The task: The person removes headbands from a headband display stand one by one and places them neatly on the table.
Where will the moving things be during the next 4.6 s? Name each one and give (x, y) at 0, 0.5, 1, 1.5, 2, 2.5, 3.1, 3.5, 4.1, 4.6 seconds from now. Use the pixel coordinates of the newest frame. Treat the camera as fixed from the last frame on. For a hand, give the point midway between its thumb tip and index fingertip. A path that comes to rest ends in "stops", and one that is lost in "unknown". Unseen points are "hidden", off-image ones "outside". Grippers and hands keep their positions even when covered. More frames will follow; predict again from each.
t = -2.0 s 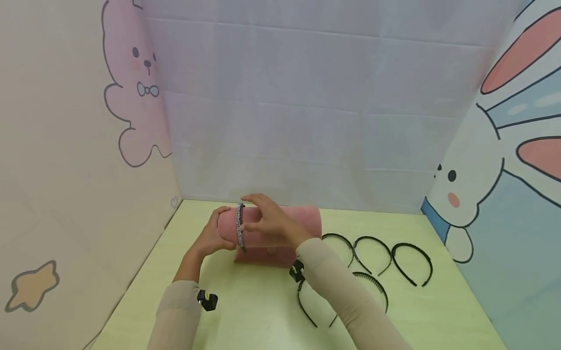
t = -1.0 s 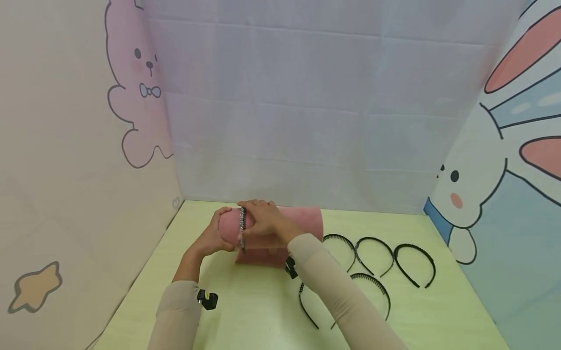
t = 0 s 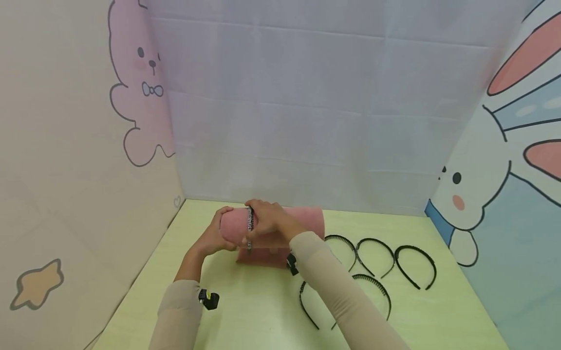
black toothed headband with silver decoration: (251, 226) (252, 225) (259, 225) (266, 225) (273, 224) (279, 225) (283, 225) (287, 225) (292, 225) (299, 225)
right hand: (243, 220) (245, 220) (253, 218) (260, 217) (268, 217) (272, 218) (277, 218) (281, 218) (287, 218) (293, 217)

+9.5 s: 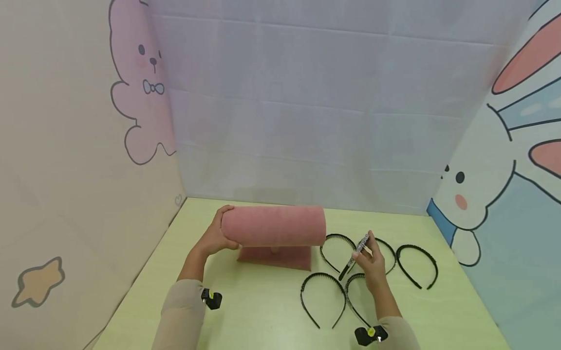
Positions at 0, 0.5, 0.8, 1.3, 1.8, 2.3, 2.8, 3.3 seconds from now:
black toothed headband with silver decoration: (355, 255) (362, 261) (367, 267) (379, 277) (394, 283) (403, 292) (410, 301) (414, 306)
right hand: (362, 243) (368, 251) (371, 256) (381, 264) (395, 270) (402, 279) (406, 288) (411, 295)

